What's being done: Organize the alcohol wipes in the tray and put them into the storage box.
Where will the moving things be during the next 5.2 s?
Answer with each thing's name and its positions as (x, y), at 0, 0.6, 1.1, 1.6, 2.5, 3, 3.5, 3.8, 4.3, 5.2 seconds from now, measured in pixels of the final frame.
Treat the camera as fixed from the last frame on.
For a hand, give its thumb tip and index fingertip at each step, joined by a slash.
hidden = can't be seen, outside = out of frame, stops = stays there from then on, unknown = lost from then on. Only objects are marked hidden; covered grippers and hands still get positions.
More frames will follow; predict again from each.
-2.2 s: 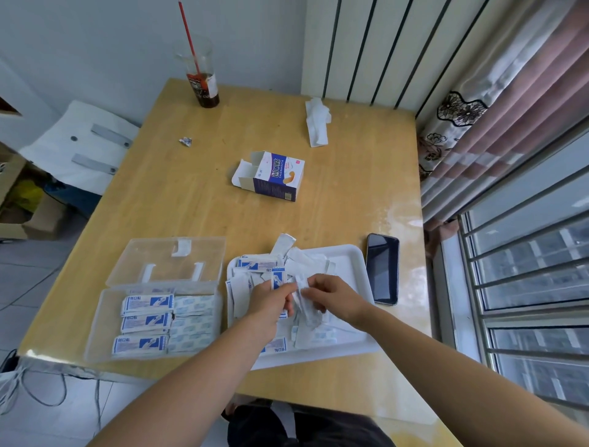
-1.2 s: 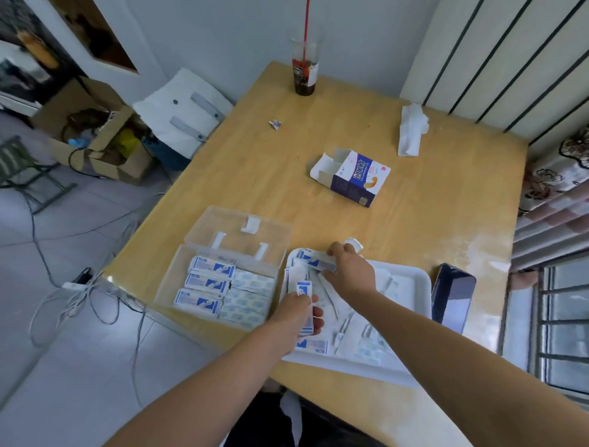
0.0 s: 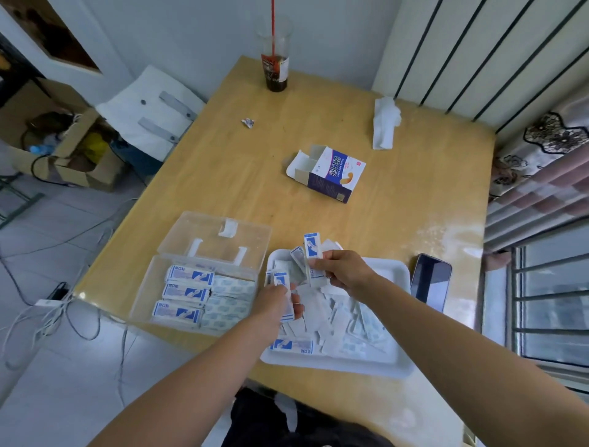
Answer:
stack of blue-and-white wipe packets: (283, 293) (295, 287) (298, 290) (301, 289) (314, 294) (317, 305) (317, 313) (309, 293) (326, 296) (335, 310)
blue-and-white wipe packet: (314, 254) (318, 277) (330, 275) (329, 276) (337, 274) (324, 283) (329, 286) (348, 274) (327, 285) hidden
left hand: (282, 292)/(295, 290) (299, 283)/(308, 273) (301, 287)/(310, 279) (307, 285)/(316, 277) (313, 303)/(327, 296) (325, 309)/(337, 303) (317, 302)/(341, 302) (305, 298)/(325, 291) (327, 283)/(338, 279) (323, 309)/(324, 302)
right hand: (308, 262)/(318, 265) (311, 283)/(315, 280) (325, 281)/(323, 279) (324, 283)/(325, 285) (323, 283)/(322, 281) (319, 292)/(315, 281) (320, 296)/(319, 290) (336, 283)/(340, 279) (318, 304)/(325, 303) (349, 312)/(347, 308)

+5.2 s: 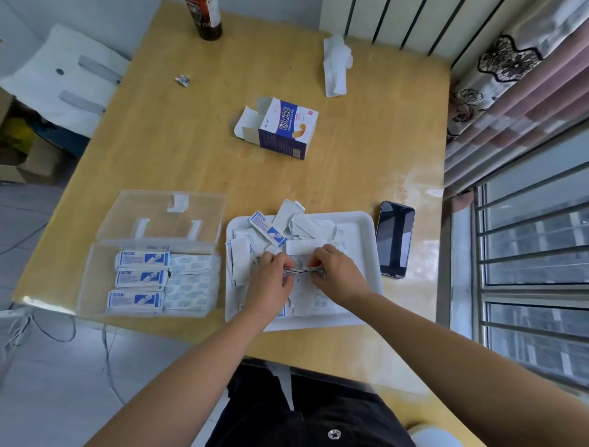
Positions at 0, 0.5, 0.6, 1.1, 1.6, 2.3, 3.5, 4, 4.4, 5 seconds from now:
stack of blue-and-white wipe packets: (303, 270) (297, 256) (292, 253) (264, 265) (220, 273) (161, 276) (133, 278) stops
left hand: (291, 272)/(291, 264) (282, 242)/(284, 264) (278, 243)/(282, 263) (253, 244)/(257, 273) (197, 257)/(205, 276) (130, 266)/(137, 276) (81, 280)/(89, 271) (113, 252)/(122, 245) (259, 267)/(252, 259) (248, 270)/(244, 261)
right hand: (317, 270)/(315, 266) (304, 259)/(305, 255) (291, 248)/(299, 253) (268, 243)/(278, 269) (227, 269)/(223, 268) (168, 276)/(172, 270) (145, 277)/(164, 267) (187, 234)/(188, 247) (282, 264)/(271, 260) (261, 254)/(272, 257)

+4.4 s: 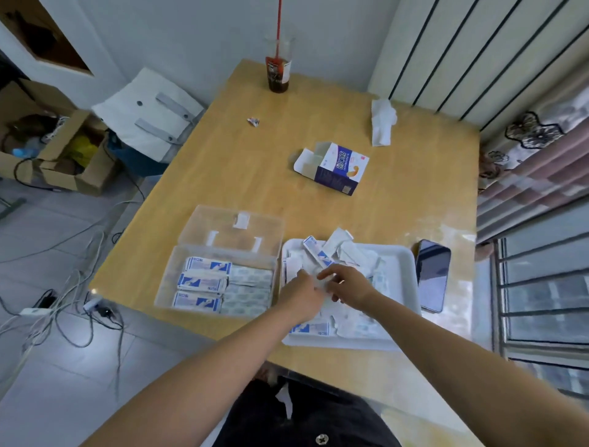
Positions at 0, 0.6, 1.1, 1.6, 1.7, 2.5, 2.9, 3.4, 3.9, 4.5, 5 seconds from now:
white wipe packet with blue print: hidden (291, 269) (290, 275) (311, 271) (303, 276) (300, 288) (340, 278) hidden hidden hidden hidden
stack of pale green patterned wipe packets: hidden hidden hidden hidden hidden hidden hidden (375, 299) (385, 292) (372, 291) (385, 289)
left hand: (316, 284)/(307, 277) (301, 287)/(295, 279) (302, 291)/(295, 277) (313, 272)/(320, 277) (303, 279)/(318, 278) (300, 287)/(316, 285) (335, 283)/(346, 294) (350, 294)/(355, 299) (356, 289)/(359, 293) (369, 290)/(372, 291) (347, 264)/(339, 255)
right hand: (332, 285)/(322, 281) (313, 274)/(321, 278) (324, 270)/(333, 269) (316, 255)/(322, 270) (322, 252)/(322, 267) (331, 288)/(329, 281) (344, 269)/(360, 274) (384, 291)/(390, 297) (383, 282)/(405, 290) (371, 281)/(373, 283) (392, 274)/(400, 278)

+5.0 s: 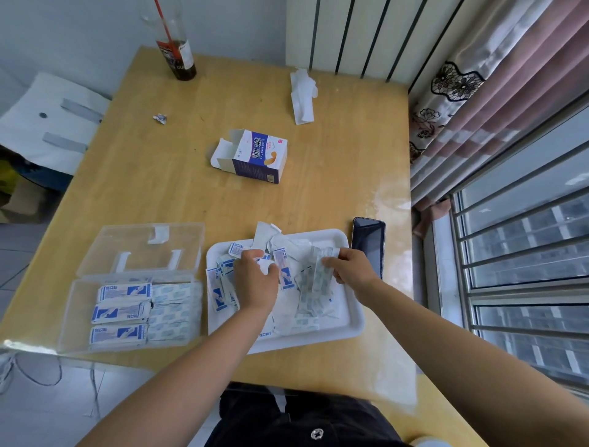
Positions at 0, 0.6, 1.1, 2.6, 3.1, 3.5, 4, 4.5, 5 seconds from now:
stack of pale green patterned wipe packets: (318, 279) (277, 275) (283, 278) (278, 278) (286, 278) (292, 279) (295, 286) (298, 288) (258, 293)
left hand: (273, 261)/(265, 252) (271, 286)/(285, 283) (278, 285)/(291, 280) (274, 281)/(285, 280) (284, 282)/(294, 280) (286, 273)/(299, 282) (282, 297)/(293, 287) (290, 293)/(296, 290) (241, 278)/(248, 298)
right hand: (323, 261)/(330, 264) (297, 291)/(325, 288) (295, 281)/(304, 284) (324, 286)/(333, 279) (301, 285)/(317, 283) (301, 275)/(306, 273) (301, 284)/(304, 281) (306, 290)/(305, 287) (264, 279)/(253, 290)

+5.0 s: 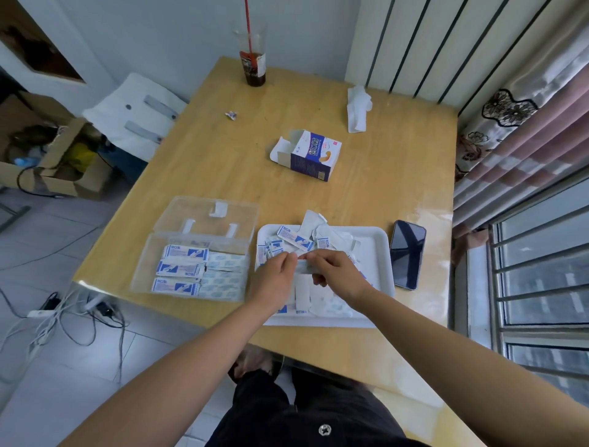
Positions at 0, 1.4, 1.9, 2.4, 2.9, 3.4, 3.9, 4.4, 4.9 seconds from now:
stack of pale green patterned wipe packets: (305, 266) (204, 271) (203, 273) (208, 274) (212, 276) (217, 277) stops
stack of blue-and-white wipe packets: hidden hidden hidden (275, 259) (273, 259) (289, 242) (297, 251) (298, 251) (304, 249)
left hand: (292, 251)/(294, 271) (183, 270)/(198, 270) (189, 275)/(190, 288) (255, 247)/(253, 243) (247, 248)/(251, 241) (269, 230)/(278, 226) (289, 252)/(297, 248) (293, 246)/(298, 255) (294, 269)/(304, 267)
right hand: (311, 255)/(300, 264) (227, 274)/(221, 272) (214, 275)/(213, 276) (283, 259)/(295, 255) (276, 258)/(288, 256) (287, 235)/(295, 235) (298, 246)/(297, 246) (301, 246)/(299, 248) (301, 253)/(303, 248)

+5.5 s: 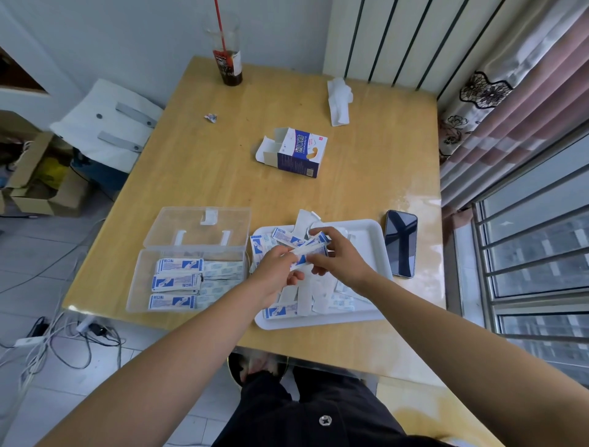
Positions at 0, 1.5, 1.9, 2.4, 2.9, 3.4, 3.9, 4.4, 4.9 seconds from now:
stack of blue-and-white wipe packets: (309, 248) (232, 269) (204, 273) (173, 266) (169, 291) (167, 290) (171, 282) (174, 284) (167, 287)
left hand: (295, 258)/(300, 253) (214, 262)/(218, 266) (181, 267)/(192, 268) (150, 261)/(150, 271) (137, 285)/(133, 278) (136, 286)/(135, 280) (134, 287)/(134, 281) (131, 289)/(134, 283) (127, 283)/(124, 277)
right hand: (310, 257)/(310, 240) (245, 258)/(236, 263) (215, 266)/(206, 267) (191, 267)/(196, 260) (183, 292)/(184, 283) (185, 295)/(183, 292) (190, 290)/(186, 293) (198, 281)/(201, 286) (190, 276)/(195, 281)

